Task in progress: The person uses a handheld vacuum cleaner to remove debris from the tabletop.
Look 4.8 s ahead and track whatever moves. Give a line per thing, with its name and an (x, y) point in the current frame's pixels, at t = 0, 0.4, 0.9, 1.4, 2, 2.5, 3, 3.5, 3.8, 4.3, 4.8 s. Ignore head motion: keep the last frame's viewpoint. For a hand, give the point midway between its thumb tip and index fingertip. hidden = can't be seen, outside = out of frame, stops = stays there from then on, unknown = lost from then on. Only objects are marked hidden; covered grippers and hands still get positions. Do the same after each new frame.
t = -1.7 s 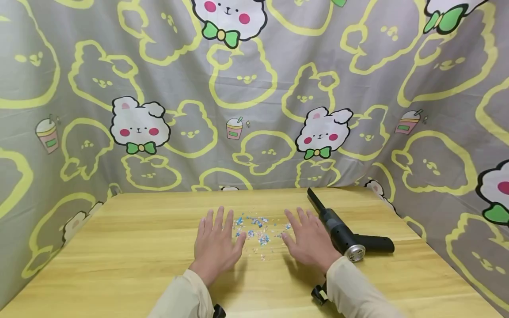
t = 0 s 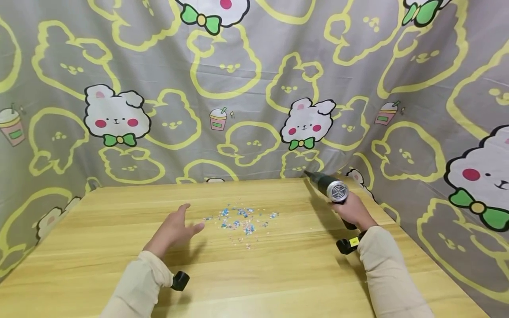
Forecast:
black handheld vacuum cleaner: (328, 186) (330, 177) (326, 175) (320, 174) (301, 182) (289, 190) (283, 194) (282, 195) stops
left hand: (195, 216) (191, 223) (190, 231) (192, 248) (192, 244) stops
right hand: (331, 202) (325, 194) (320, 191) (315, 187) (300, 192) (290, 201) (285, 203) (283, 206) stops

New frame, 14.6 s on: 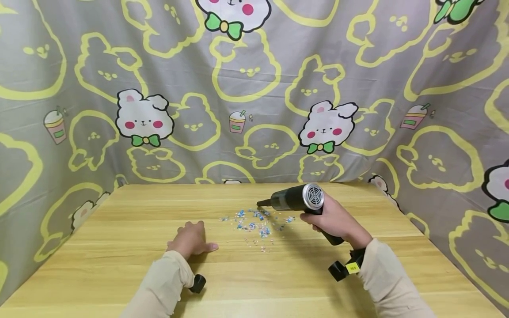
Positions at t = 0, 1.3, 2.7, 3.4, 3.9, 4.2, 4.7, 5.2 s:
black handheld vacuum cleaner: (299, 198) (302, 197) (309, 196) (310, 196) (331, 190) (347, 191) (365, 204) (370, 212)
right hand: (303, 208) (305, 207) (312, 206) (313, 205) (335, 200) (355, 202) (377, 218) (383, 225)

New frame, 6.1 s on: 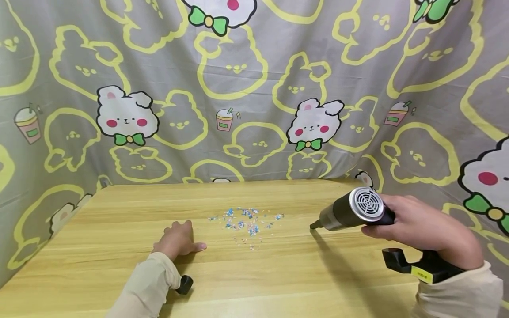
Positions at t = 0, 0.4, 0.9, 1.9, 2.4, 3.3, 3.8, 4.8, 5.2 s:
black handheld vacuum cleaner: (350, 209) (340, 213) (328, 214) (321, 212) (320, 211) (318, 208) (317, 208) stops
right hand: (364, 225) (354, 227) (340, 229) (331, 226) (331, 221) (330, 219) (328, 217) (324, 217) (323, 217)

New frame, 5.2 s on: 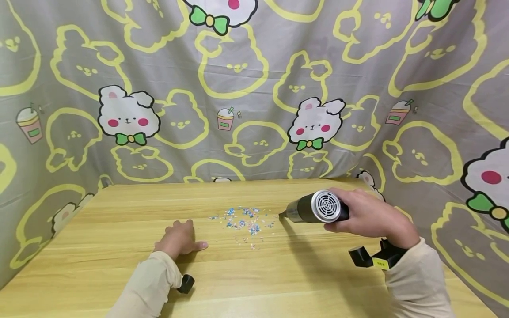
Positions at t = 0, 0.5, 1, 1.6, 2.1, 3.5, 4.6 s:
black handheld vacuum cleaner: (314, 208) (312, 208) (311, 208) (308, 208) (306, 207) (300, 208) (297, 209)
right hand: (324, 217) (322, 217) (321, 216) (317, 216) (315, 216) (309, 215) (305, 217)

